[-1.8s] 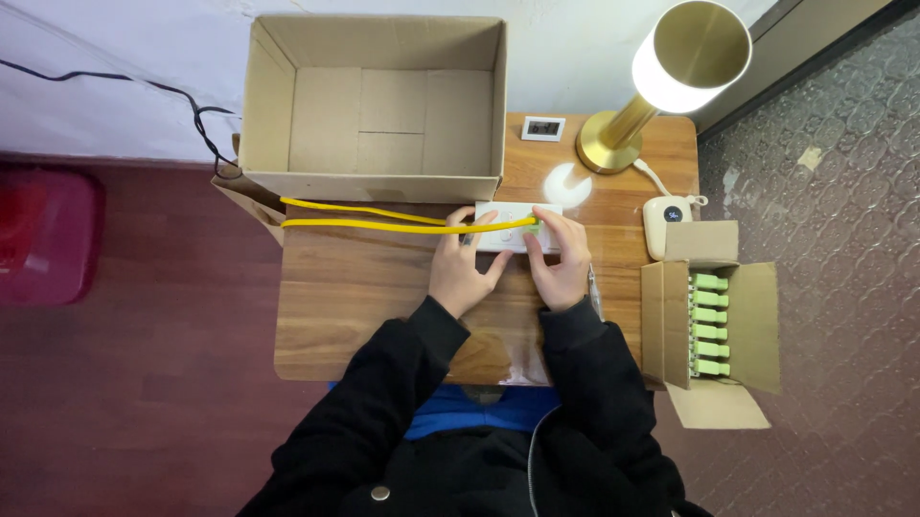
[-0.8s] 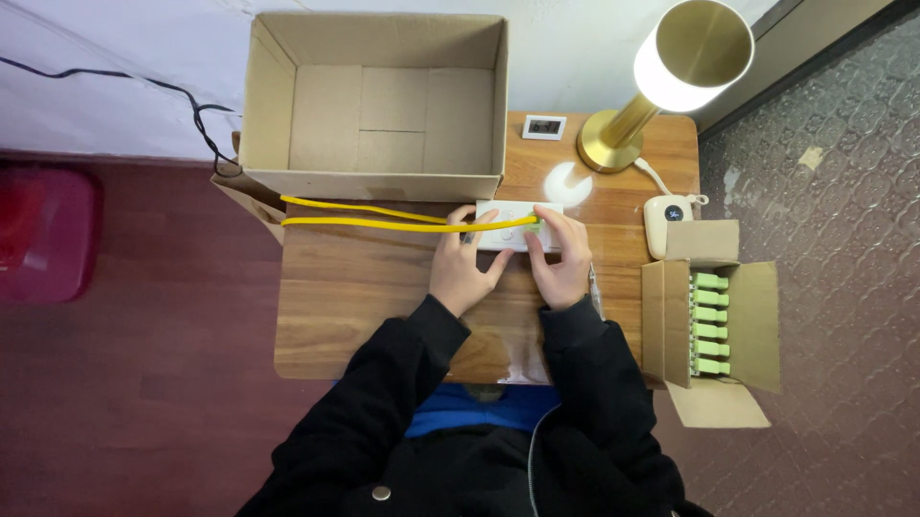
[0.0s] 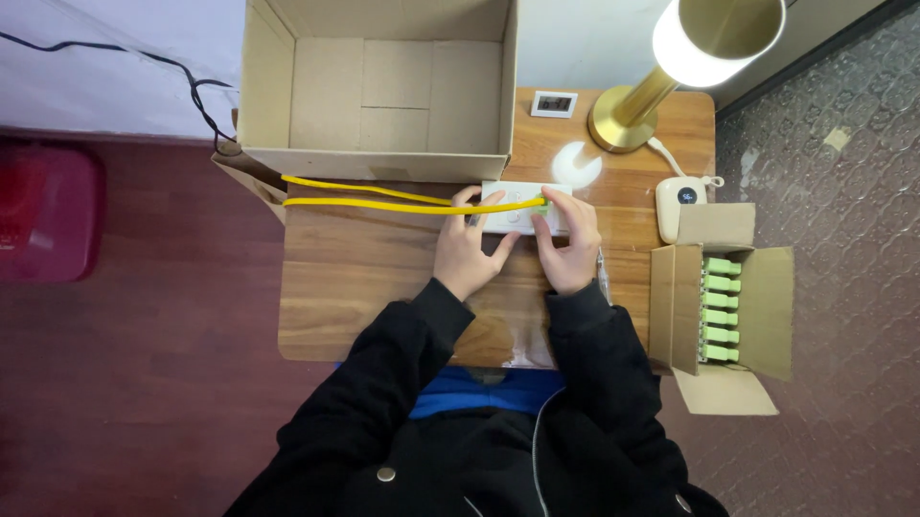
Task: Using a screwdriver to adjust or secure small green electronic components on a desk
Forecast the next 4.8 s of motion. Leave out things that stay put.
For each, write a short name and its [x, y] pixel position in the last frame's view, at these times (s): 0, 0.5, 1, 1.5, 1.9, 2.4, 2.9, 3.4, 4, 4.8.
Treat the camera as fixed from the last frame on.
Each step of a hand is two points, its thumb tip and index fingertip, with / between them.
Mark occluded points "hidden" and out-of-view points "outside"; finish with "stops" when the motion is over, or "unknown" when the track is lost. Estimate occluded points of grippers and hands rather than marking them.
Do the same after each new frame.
left hand: [517, 235]/[502, 191] [518, 235]/[502, 192] [518, 235]/[502, 192] [518, 235]/[502, 191] [518, 234]/[511, 192] [518, 233]/[517, 204] [519, 233]/[517, 213] [518, 233]/[522, 211] [517, 235]/[499, 186] [517, 234]/[498, 186]

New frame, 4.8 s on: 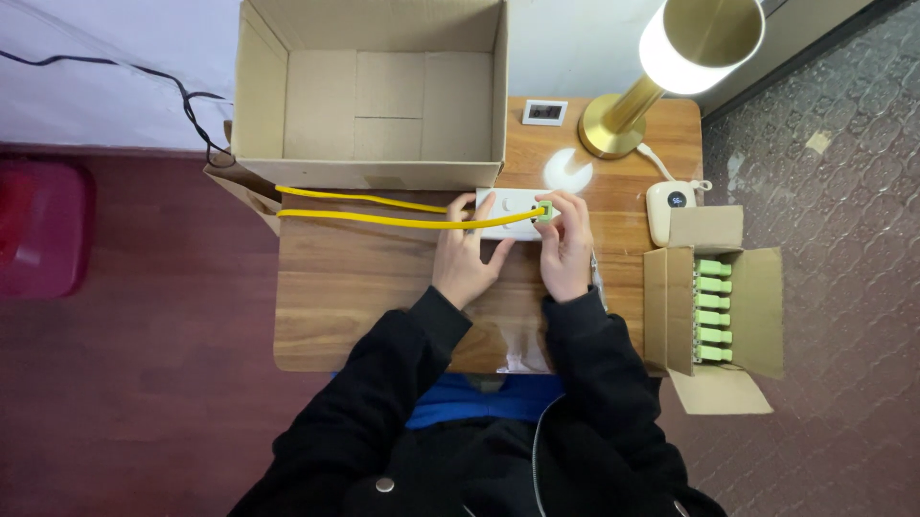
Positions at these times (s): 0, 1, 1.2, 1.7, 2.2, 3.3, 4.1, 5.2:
green plug body: [543, 213] [517, 303] [516, 299] stops
clear-handled screwdriver: [597, 280] [597, 280] [596, 266] [616, 275] [548, 288] [527, 288] [539, 295] [539, 298]
yellow plug cable: [411, 223] [379, 263] stops
left hand: [512, 239]/[492, 192] [515, 314]/[516, 296] [520, 309]/[513, 289] stops
right hand: [542, 215]/[540, 199] [535, 305]/[542, 280] [585, 286]/[605, 280] [610, 271]/[628, 277] [537, 281]/[553, 279] [525, 293]/[516, 286] [514, 308]/[532, 289] [517, 308]/[542, 289]

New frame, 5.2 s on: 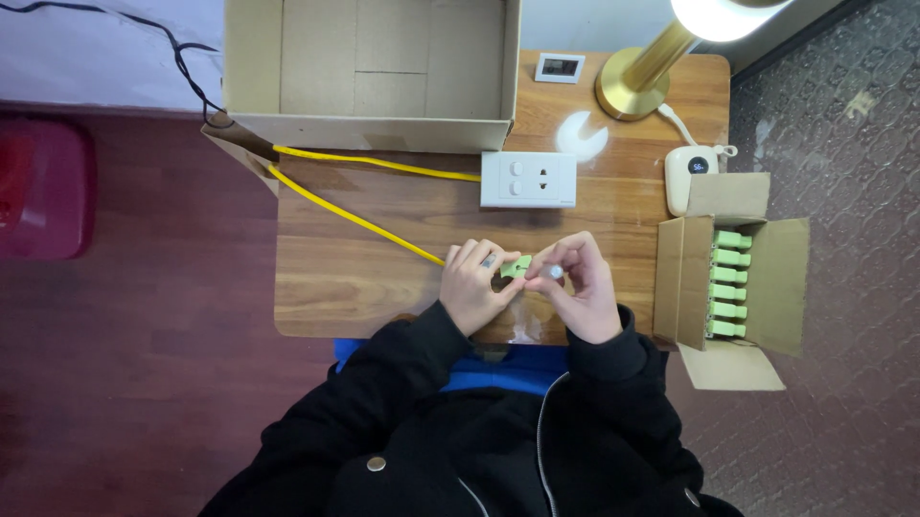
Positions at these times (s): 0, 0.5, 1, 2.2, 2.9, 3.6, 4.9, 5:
green plug cover: hidden hidden hidden hidden [514, 278] [520, 272] [555, 241] [555, 241]
clear-handled screwdriver: [545, 270] [541, 261] [545, 262] [604, 227] stops
left hand: [528, 279]/[517, 259] [529, 278]/[517, 259] [529, 279]/[518, 258] [516, 281]/[513, 256] [512, 292]/[513, 268] [492, 279]/[484, 279] stops
right hand: [522, 280]/[548, 260] [544, 268]/[540, 238] [554, 258]/[535, 241] [609, 260]/[613, 253] [522, 290]/[524, 270] [522, 289]/[526, 260] [537, 272]/[536, 272] [537, 272]/[535, 272]

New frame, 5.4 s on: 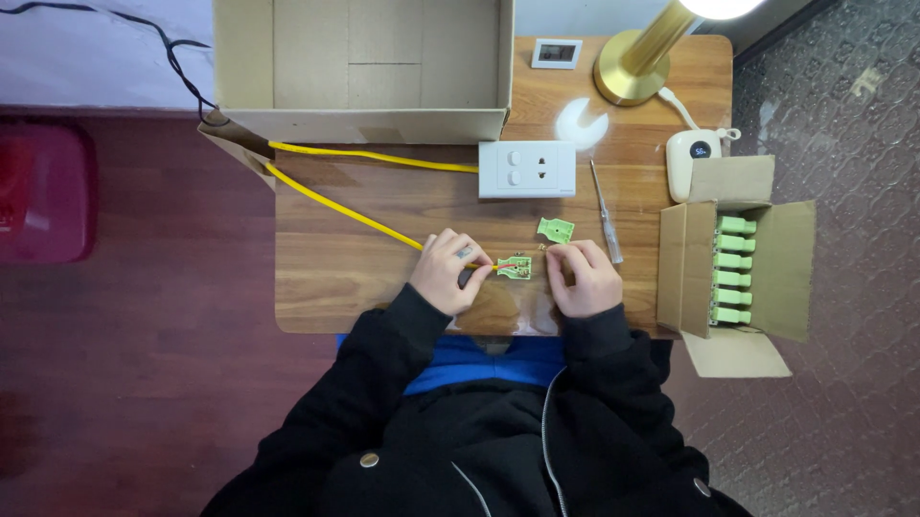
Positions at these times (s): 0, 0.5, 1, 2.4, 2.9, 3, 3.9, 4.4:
yellow plug cable: [379, 225] [379, 227] [380, 227] [396, 209] stops
left hand: [492, 268]/[484, 269] [492, 268]/[485, 270] [490, 269]/[483, 269] [502, 218]/[506, 212] [513, 286]/[508, 255] stops
right hand: [552, 256]/[551, 255] [532, 278]/[534, 271] [546, 264]/[546, 263] [544, 265]/[542, 256] [534, 275]/[536, 271] [534, 274]/[534, 270] [538, 260]/[540, 261] [556, 245]/[553, 233]

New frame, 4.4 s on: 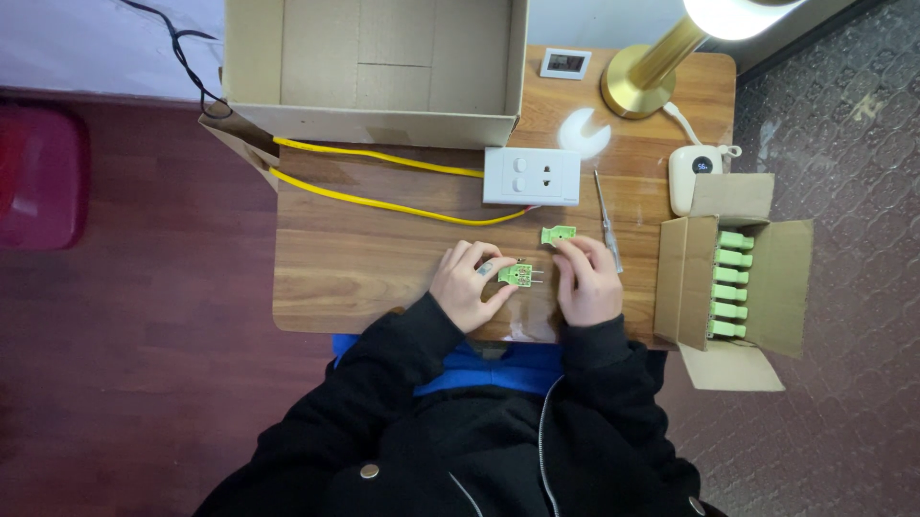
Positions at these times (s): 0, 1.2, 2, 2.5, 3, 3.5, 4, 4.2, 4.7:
green plug cover: [558, 234] [521, 272] [517, 278] hidden hidden hidden hidden hidden hidden
left hand: [513, 288]/[514, 264] [510, 291]/[513, 260] [511, 288]/[518, 272] [512, 277]/[515, 270] [519, 261]/[514, 259] [516, 260]/[507, 252] [518, 282]/[510, 273] [516, 284]/[513, 272] [511, 293]/[513, 278]
right hand: [558, 253]/[556, 241] [523, 286]/[524, 259] [526, 286]/[526, 275] stops

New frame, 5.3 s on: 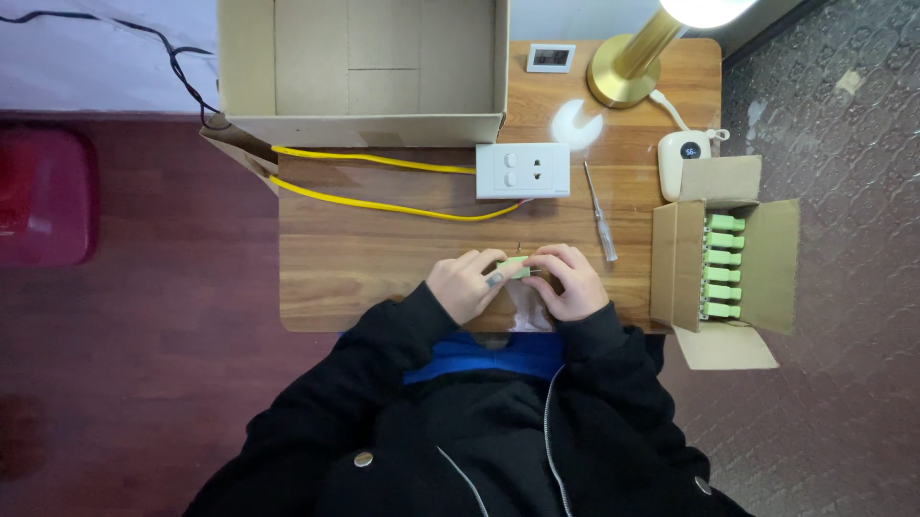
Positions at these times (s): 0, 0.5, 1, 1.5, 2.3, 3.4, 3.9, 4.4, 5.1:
green plug body: [516, 269] [503, 253] [498, 239] [507, 242] stops
clear-handled screwdriver: [599, 214] [599, 214] [599, 214] [599, 214] [601, 220] [558, 263] stops
left hand: [505, 279]/[506, 268] [495, 265]/[499, 250] [485, 245]/[495, 238] [499, 250]/[505, 240] [497, 243]/[506, 235] stops
right hand: [524, 277]/[526, 263] [535, 247]/[530, 247] [529, 247]/[521, 249] [517, 244]/[516, 246] [596, 236]/[613, 239] [574, 282]/[566, 269] [572, 269]/[567, 250] [566, 266]/[561, 255] [565, 275]/[560, 250]

